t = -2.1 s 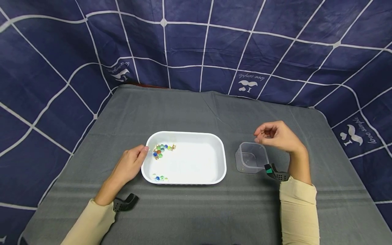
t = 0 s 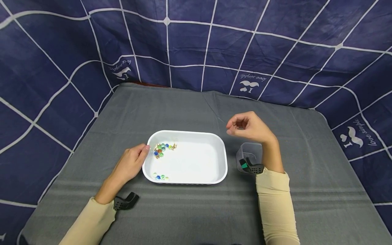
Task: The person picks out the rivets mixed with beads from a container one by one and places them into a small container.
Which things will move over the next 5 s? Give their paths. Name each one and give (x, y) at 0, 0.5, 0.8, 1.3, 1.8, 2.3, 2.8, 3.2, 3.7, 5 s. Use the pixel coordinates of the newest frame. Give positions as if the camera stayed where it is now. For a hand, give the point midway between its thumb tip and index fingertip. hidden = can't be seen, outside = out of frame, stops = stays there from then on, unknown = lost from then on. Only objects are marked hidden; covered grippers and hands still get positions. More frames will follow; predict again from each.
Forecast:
right hand: (228, 131) (221, 130) (217, 130) (210, 130) (203, 130) (195, 130) (185, 133) (181, 132) (172, 132) (155, 145)

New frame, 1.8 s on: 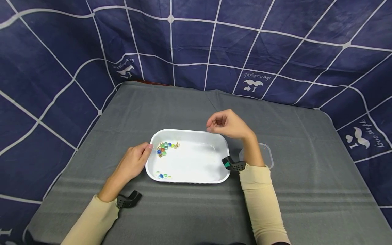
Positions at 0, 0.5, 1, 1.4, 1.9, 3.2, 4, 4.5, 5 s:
right hand: (207, 129) (198, 130) (188, 132) (184, 132) (175, 132) (158, 144) (156, 155) (157, 158) (156, 160)

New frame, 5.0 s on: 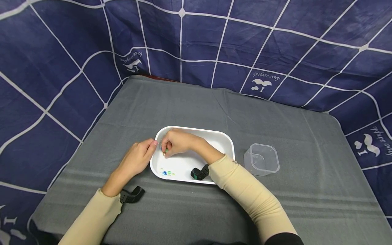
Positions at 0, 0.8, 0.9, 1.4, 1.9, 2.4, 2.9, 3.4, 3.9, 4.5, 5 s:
small gold rivet: (164, 154) (164, 155) (164, 155) (167, 152) (169, 148) (171, 144) (175, 141) (181, 141) (189, 139) (199, 139) (208, 138)
right hand: (162, 157) (162, 156) (162, 156) (164, 153) (167, 149) (170, 145) (174, 143) (182, 141) (189, 140) (199, 140) (208, 138)

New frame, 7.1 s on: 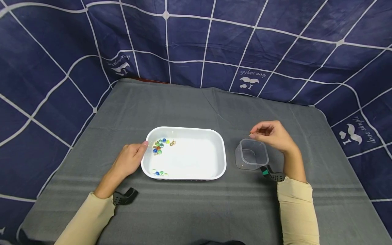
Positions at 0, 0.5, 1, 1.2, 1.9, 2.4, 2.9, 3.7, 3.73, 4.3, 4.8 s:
small gold rivet: (250, 135) (257, 135) (249, 150) stops
right hand: (251, 136) (259, 135) (262, 135) (261, 135) (253, 133) (242, 127) (228, 124) (215, 123) (215, 123) (204, 122) (195, 122)

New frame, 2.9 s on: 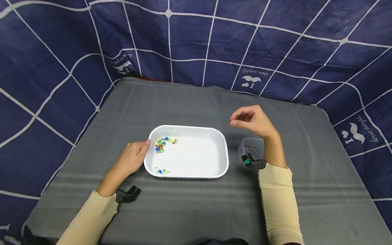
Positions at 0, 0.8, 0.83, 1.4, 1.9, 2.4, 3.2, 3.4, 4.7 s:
right hand: (231, 123) (218, 122) (217, 122) (206, 121) (197, 121) (188, 122) (177, 123) (172, 126) (168, 143)

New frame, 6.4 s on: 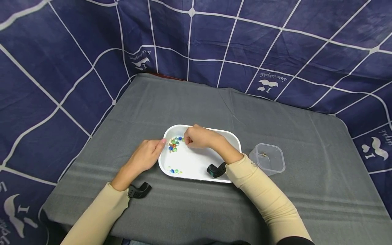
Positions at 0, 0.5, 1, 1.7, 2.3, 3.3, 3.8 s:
small gold rivet: (186, 144) (186, 144) (185, 143) (194, 141) (203, 142) (223, 141) (233, 141)
right hand: (186, 146) (184, 147) (183, 145) (192, 143) (202, 144) (222, 142) (233, 143)

